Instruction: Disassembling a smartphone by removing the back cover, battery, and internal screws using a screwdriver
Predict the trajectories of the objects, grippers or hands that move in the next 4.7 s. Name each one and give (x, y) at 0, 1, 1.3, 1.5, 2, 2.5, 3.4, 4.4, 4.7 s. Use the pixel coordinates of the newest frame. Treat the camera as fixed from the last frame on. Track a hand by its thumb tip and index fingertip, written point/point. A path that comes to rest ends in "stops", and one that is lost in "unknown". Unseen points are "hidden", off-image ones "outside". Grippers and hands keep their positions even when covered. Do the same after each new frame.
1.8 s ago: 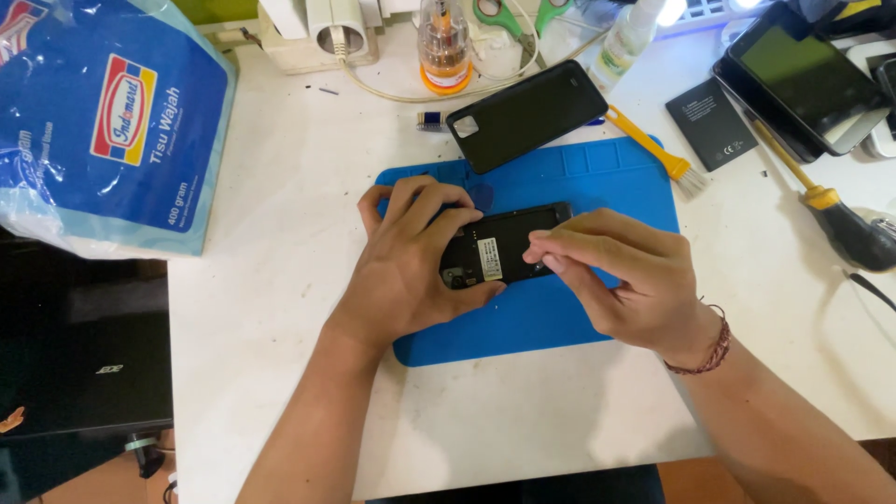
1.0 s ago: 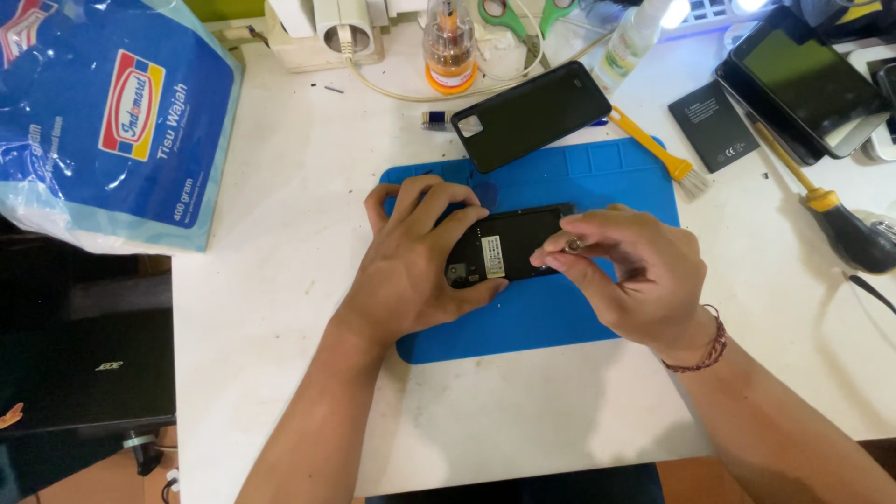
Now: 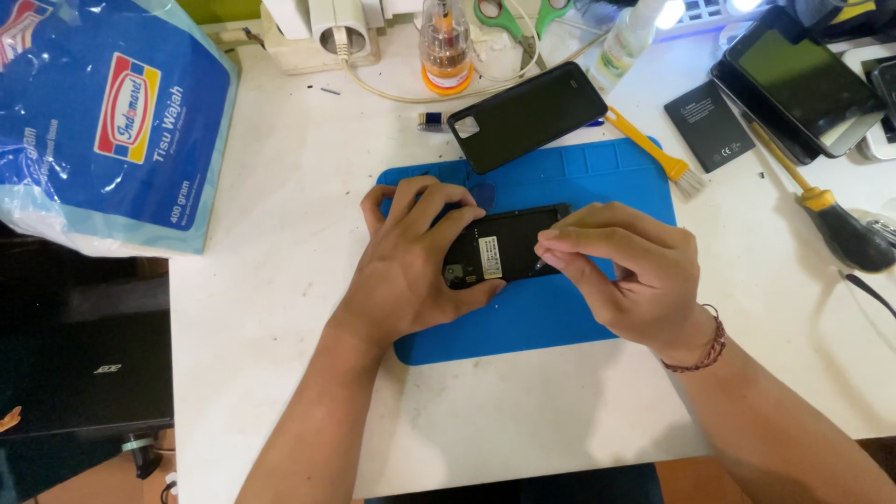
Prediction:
right hand: (547, 252)/(547, 241) (541, 258)/(543, 247) (540, 261)/(544, 241) (556, 245)/(547, 224) (551, 248)/(550, 227) (559, 237)/(554, 216) (556, 239)/(557, 228) (554, 253)/(559, 243) (552, 252)/(560, 245)

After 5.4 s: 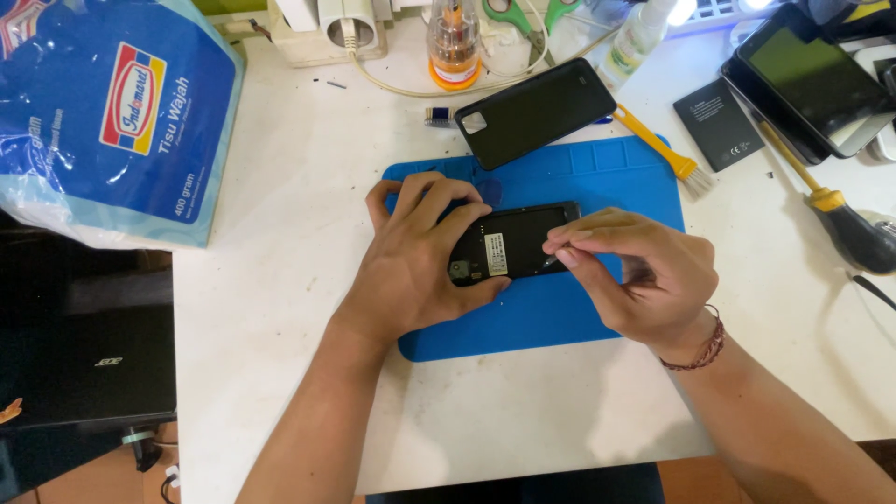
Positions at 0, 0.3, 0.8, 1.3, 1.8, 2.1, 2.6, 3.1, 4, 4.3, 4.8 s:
right hand: (561, 248)/(576, 243) (560, 250)/(575, 246) (544, 265)/(574, 254) (553, 256)/(559, 252) (564, 256)/(564, 240) (560, 257)/(562, 247) (559, 258)/(555, 254) (562, 248)/(564, 218) (573, 245)/(560, 229) (569, 249)/(555, 234) (557, 254)/(559, 241)

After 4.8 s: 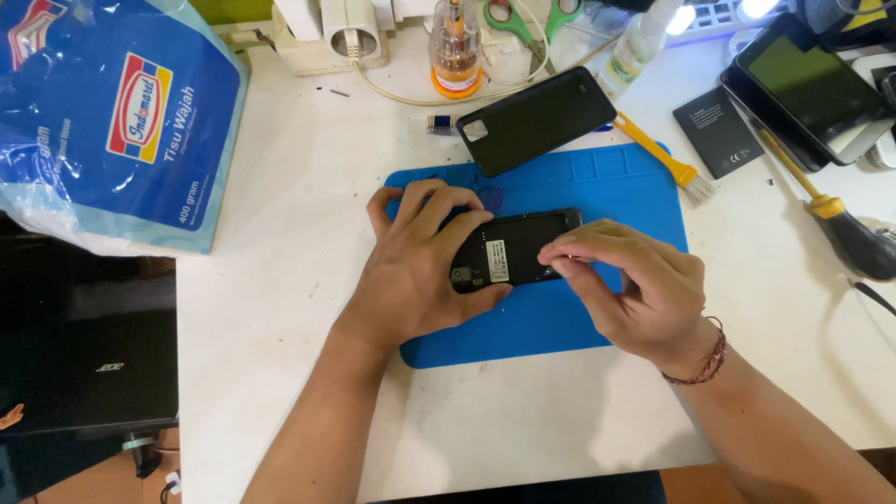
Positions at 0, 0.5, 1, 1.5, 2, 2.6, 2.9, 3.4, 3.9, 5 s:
right hand: (558, 260)/(560, 248) (562, 261)/(548, 239) (548, 272)/(556, 259) (564, 249)/(559, 242) (568, 259)/(563, 235) (578, 251)/(571, 242) (565, 259)/(558, 247) (571, 255)/(563, 247) (542, 276)/(553, 259) (555, 270)/(561, 243)

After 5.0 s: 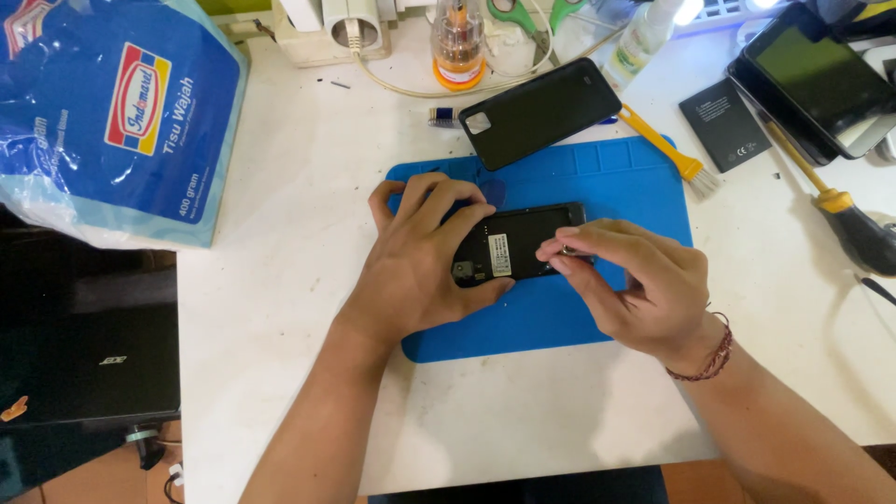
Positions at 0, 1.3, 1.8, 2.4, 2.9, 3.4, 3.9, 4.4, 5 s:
small metal precision screwdriver: (561, 256) (562, 260) (557, 263) (563, 255) (575, 254) (591, 231) (565, 232) (561, 222) (601, 226)
right hand: (558, 265)/(564, 238) (544, 271)/(570, 249) (556, 266)/(559, 255) (567, 257)/(566, 237) (586, 243)/(586, 231) (606, 236)/(570, 234) (546, 276)/(544, 263) (546, 268)/(554, 259) (604, 222)/(619, 158)

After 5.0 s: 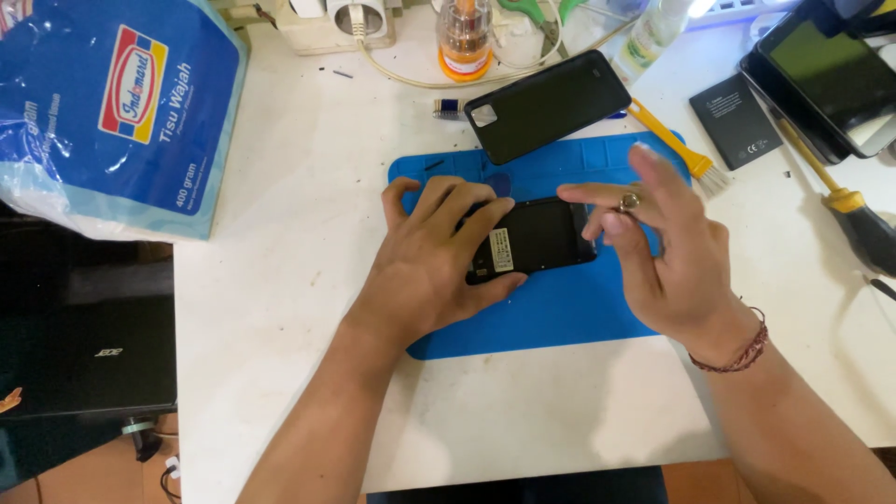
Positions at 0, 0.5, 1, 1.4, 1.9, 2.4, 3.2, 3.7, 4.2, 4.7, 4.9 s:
small metal precision screwdriver: (612, 223) (586, 234) (582, 239) (580, 241) (583, 242) (616, 226) (710, 153) (700, 159) (627, 209) (612, 224) (616, 232)
left hand: (520, 274)/(506, 207) (533, 255)/(526, 263) (533, 259)/(524, 264) (532, 257)/(527, 265) (532, 258)/(524, 266) (537, 255)/(534, 265) (566, 186)/(572, 208) (597, 137)/(601, 146) (564, 282)/(561, 206) (563, 268)/(563, 212) (564, 264)/(564, 213)
right hand: (614, 219)/(632, 153) (581, 225)/(588, 228) (577, 233)/(587, 231) (575, 237)/(584, 232) (579, 237)/(588, 235) (628, 213)/(631, 223) (771, 115)/(729, 143) (758, 127)/(718, 140) (617, 194)/(637, 193) (604, 208)/(619, 212) (594, 216)/(621, 227)

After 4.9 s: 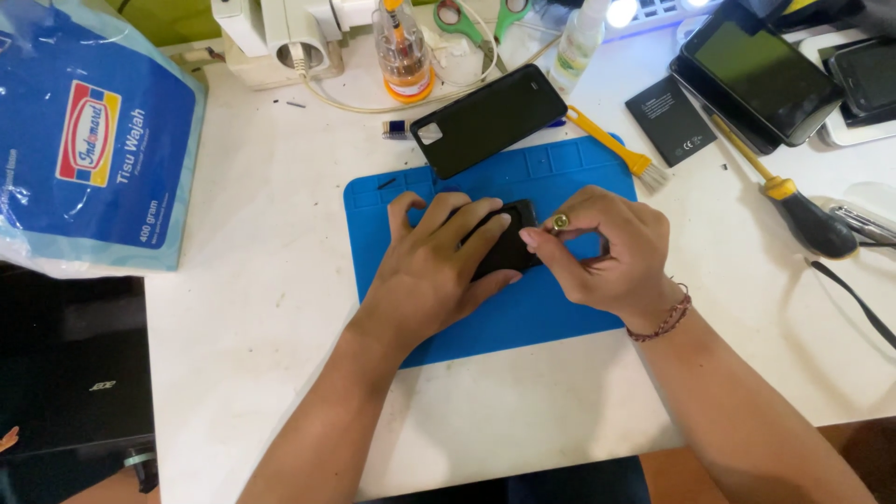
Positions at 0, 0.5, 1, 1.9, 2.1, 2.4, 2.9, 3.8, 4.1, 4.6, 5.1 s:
right hand: (527, 221)/(553, 230) (526, 234)/(568, 243) (530, 230)/(564, 205) (524, 262)/(548, 242) (527, 252)/(542, 232) (544, 251)/(539, 235) (539, 245)/(525, 224) (558, 237)/(550, 232) (560, 240)/(567, 219) (548, 251)/(555, 236) (556, 240)/(559, 228)

